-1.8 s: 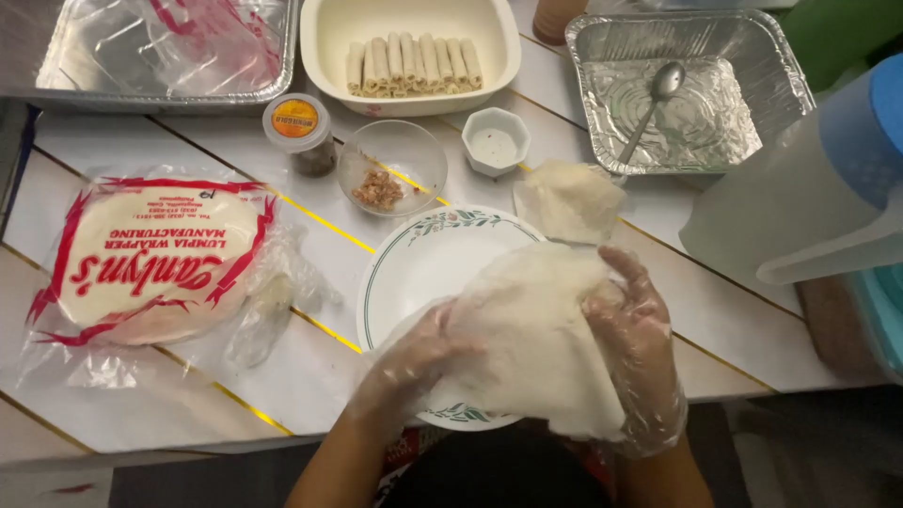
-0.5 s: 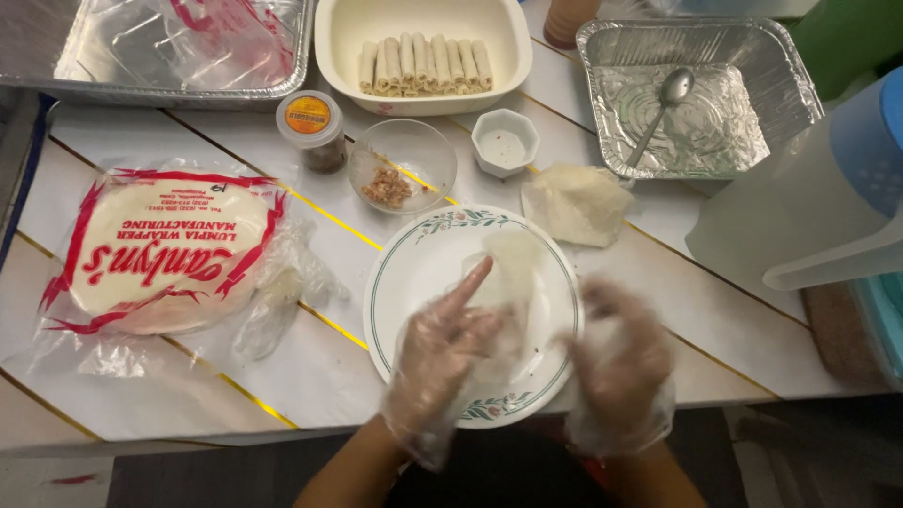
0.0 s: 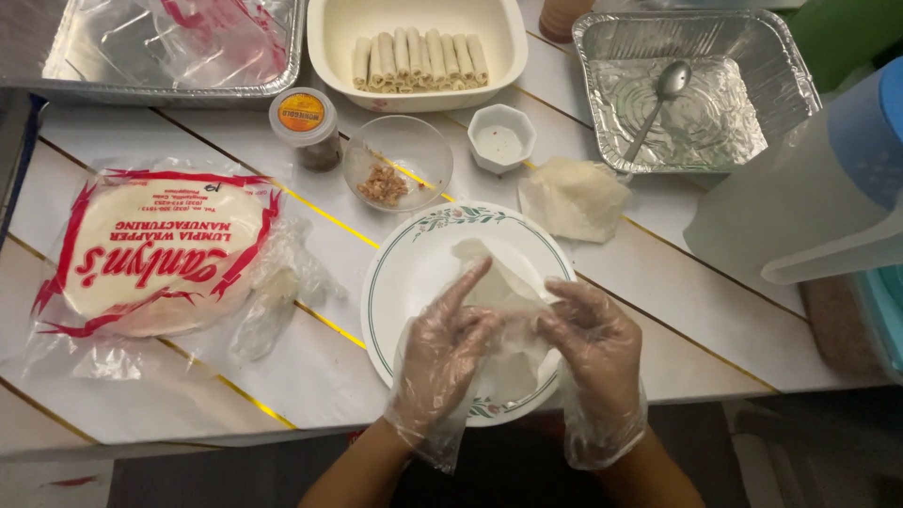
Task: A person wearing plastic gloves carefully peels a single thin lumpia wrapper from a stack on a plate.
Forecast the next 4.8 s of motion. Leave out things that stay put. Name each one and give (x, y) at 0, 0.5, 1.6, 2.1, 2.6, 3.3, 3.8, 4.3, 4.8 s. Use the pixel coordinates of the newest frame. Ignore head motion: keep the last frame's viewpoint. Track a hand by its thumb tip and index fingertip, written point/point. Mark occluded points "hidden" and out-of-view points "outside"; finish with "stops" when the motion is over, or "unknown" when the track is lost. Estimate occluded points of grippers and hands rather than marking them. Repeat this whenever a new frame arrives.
thin white lumpia wrapper: (508, 317) (513, 311) (512, 316) (512, 336) (515, 329) (518, 331) (522, 332) (506, 332) (509, 344)
left hand: (500, 322)/(483, 260) (519, 343)/(491, 275) (519, 343)/(511, 354) (509, 338)/(505, 354) (519, 343)/(515, 348) (505, 329)/(500, 339) (526, 351)/(526, 374) (514, 336)/(515, 353) (520, 352)/(524, 350)
right hand: (539, 319)/(549, 288) (535, 330)/(555, 282) (524, 345)/(539, 293) (529, 347)/(542, 296) (514, 354)/(536, 280) (537, 346)/(551, 295) (534, 356)/(543, 284) (545, 345)/(555, 285) (529, 353)/(539, 293)

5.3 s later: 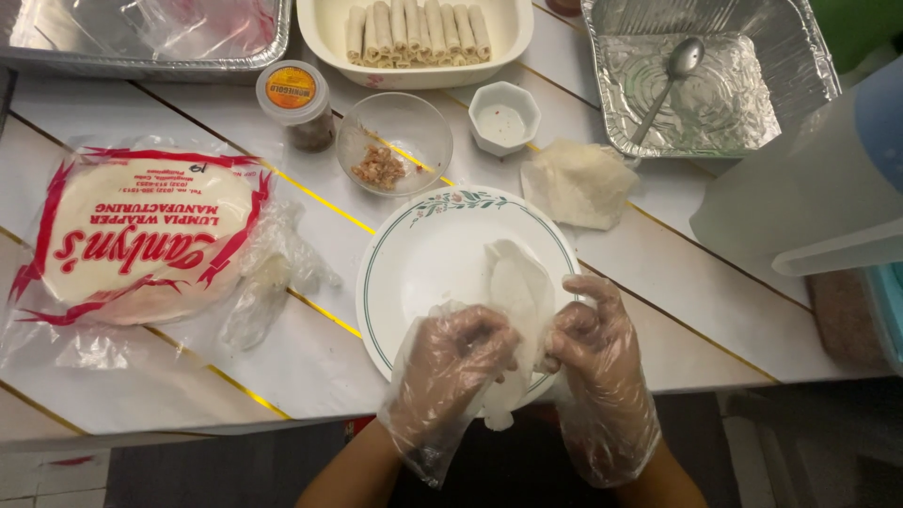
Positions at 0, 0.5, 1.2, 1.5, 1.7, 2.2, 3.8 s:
thin white lumpia wrapper: (519, 325) (514, 337) (504, 336) (511, 342) (518, 343) stops
left hand: (520, 332)/(521, 346) (521, 332)/(524, 349) (513, 353)/(515, 358) (505, 366)/(503, 350) (519, 370)/(514, 376) (506, 343)/(508, 369) (510, 369)/(526, 360)
right hand: (542, 336)/(564, 286) (549, 335)/(539, 362) (518, 354)/(525, 380) (526, 367)/(542, 381) (513, 350)/(511, 360) (539, 335)/(528, 356) (549, 330)/(514, 332)

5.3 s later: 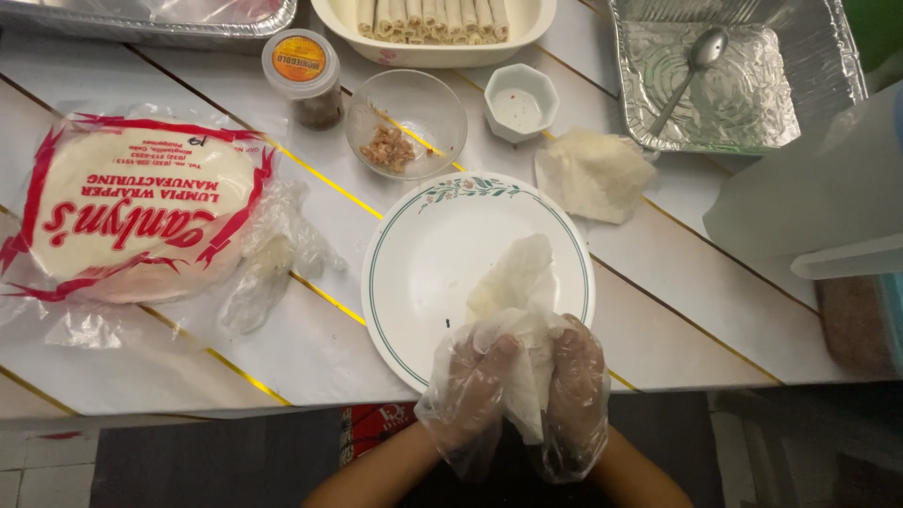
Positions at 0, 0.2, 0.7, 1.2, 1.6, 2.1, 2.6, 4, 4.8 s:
thin white lumpia wrapper: (526, 330) (528, 327) (530, 328) (526, 302) (534, 302) (527, 312) (511, 309) (508, 312) (511, 317)
left hand: (495, 363)/(474, 379) (460, 393)/(458, 383) (529, 345)/(542, 348) (503, 340)/(501, 319) (518, 337)/(517, 358) (514, 337)/(518, 366) (512, 351)/(512, 366) (519, 350)/(515, 372) (506, 341)/(501, 348)
right hand: (569, 319)/(525, 341) (572, 317)/(528, 340) (568, 313)/(529, 331) (534, 328)/(502, 334) (533, 328)/(518, 358) (568, 325)/(564, 314) (524, 361)/(528, 347) (518, 363)/(529, 362) (520, 349)/(533, 354)

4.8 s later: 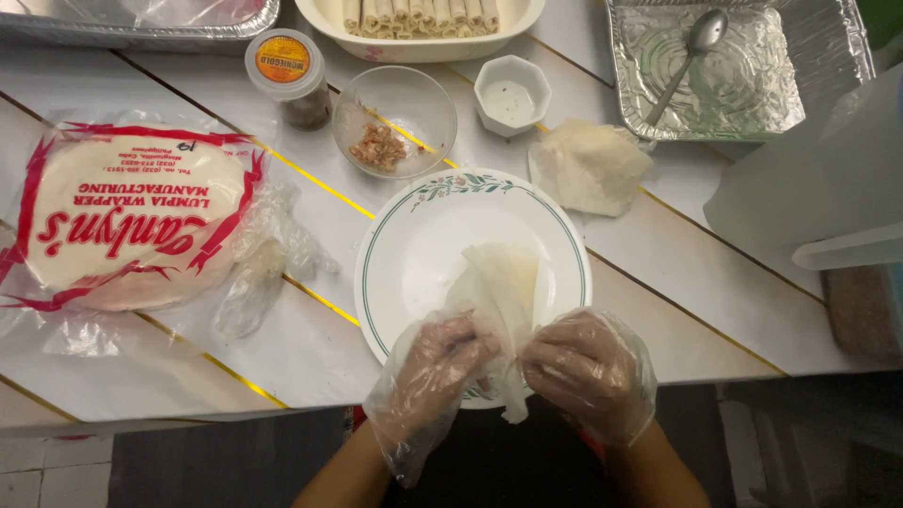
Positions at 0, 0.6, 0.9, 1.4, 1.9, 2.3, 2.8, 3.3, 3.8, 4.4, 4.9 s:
thin white lumpia wrapper: (505, 316) (511, 318) (512, 320) (493, 282) (497, 292) (501, 296) (497, 296) (499, 295) (494, 300) (501, 301) (510, 315)
left hand: (501, 340)/(497, 347) (467, 340)/(490, 328) (471, 322)/(498, 328) (474, 302)/(486, 295) (477, 316)/(486, 294) (468, 333)/(477, 332) (490, 322)/(468, 292) (499, 333)/(502, 303) (489, 335)/(488, 317) (494, 332)/(497, 304) (493, 333)/(495, 305)
right hand: (515, 348)/(527, 353) (532, 327)/(531, 346) (520, 323)/(519, 338) (513, 323)/(510, 316) (537, 304)/(524, 296) (519, 333)/(518, 316) (512, 318)/(509, 310) (516, 319)/(515, 302) (514, 322)/(513, 315) (512, 329)/(514, 326) (521, 316)/(536, 298)

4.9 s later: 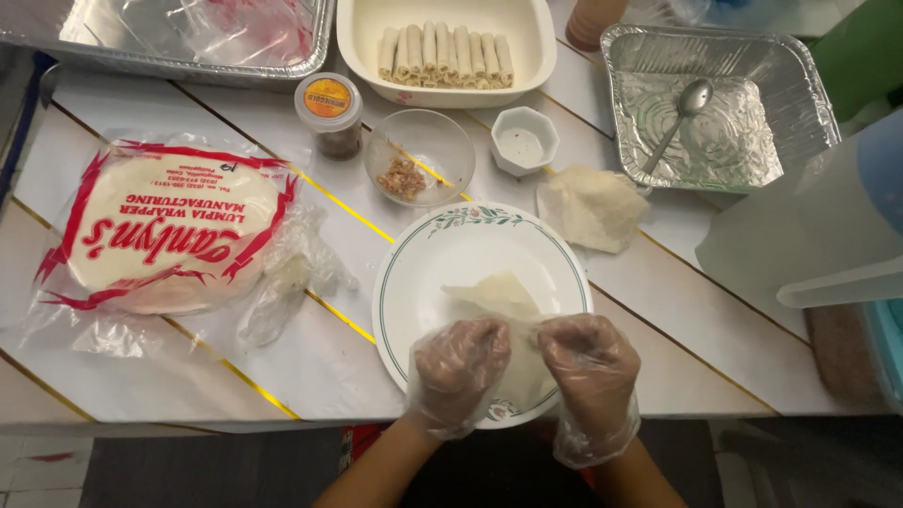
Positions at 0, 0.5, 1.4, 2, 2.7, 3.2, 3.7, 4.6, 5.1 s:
thin white lumpia wrapper: (518, 339) (512, 336) (514, 346) (525, 350) (522, 346) (527, 353) (525, 341) (509, 310) (527, 338)
left hand: (499, 358)/(502, 331) (508, 332)/(502, 319) (515, 334)/(503, 321) (498, 333)/(499, 328) (519, 328)/(512, 303) (484, 337)/(504, 325) (496, 318)/(500, 316) (451, 307)/(455, 298) (494, 300)/(494, 304)
right hand: (531, 337)/(546, 321) (529, 338)/(519, 335) (537, 340)/(525, 340) (552, 334)/(539, 340) (554, 339)/(529, 338) (570, 325)/(551, 330) (570, 326)/(549, 340) (565, 300)/(539, 289) (574, 324)/(549, 308)

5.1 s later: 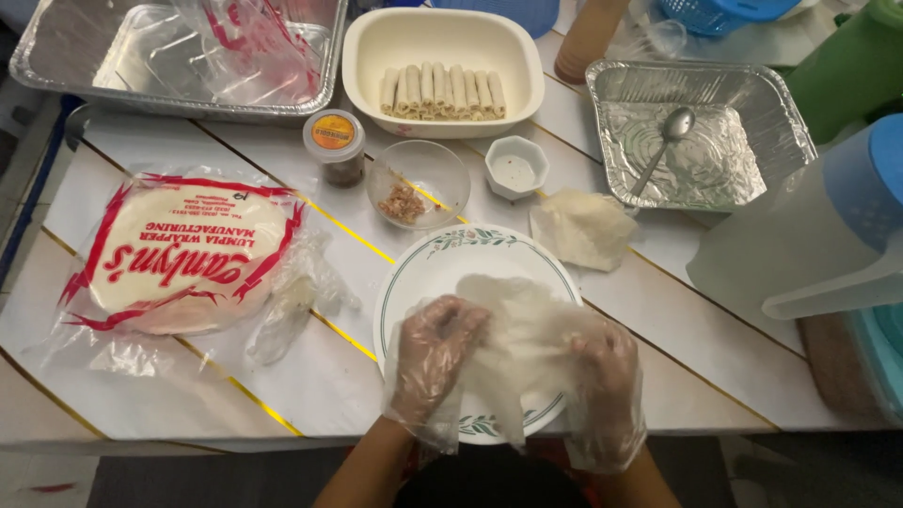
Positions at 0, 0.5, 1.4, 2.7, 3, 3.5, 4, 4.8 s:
thin white lumpia wrapper: (522, 353) (522, 347) (526, 347) (524, 375) (520, 368) (518, 368) (521, 359) (522, 359)
left hand: (489, 316)/(490, 320) (485, 329)/(496, 323) (477, 314)/(486, 312) (507, 344)/(510, 335) (487, 327)/(495, 321) (516, 339)/(512, 321) (497, 330)/(499, 321) (535, 355)/(529, 325)
right hand: (566, 338)/(543, 324) (562, 319)/(558, 337) (588, 314)/(564, 325) (547, 341)/(547, 330) (558, 333)/(553, 327) (547, 345)/(542, 343) (558, 335)/(557, 332) (532, 362)/(539, 344)

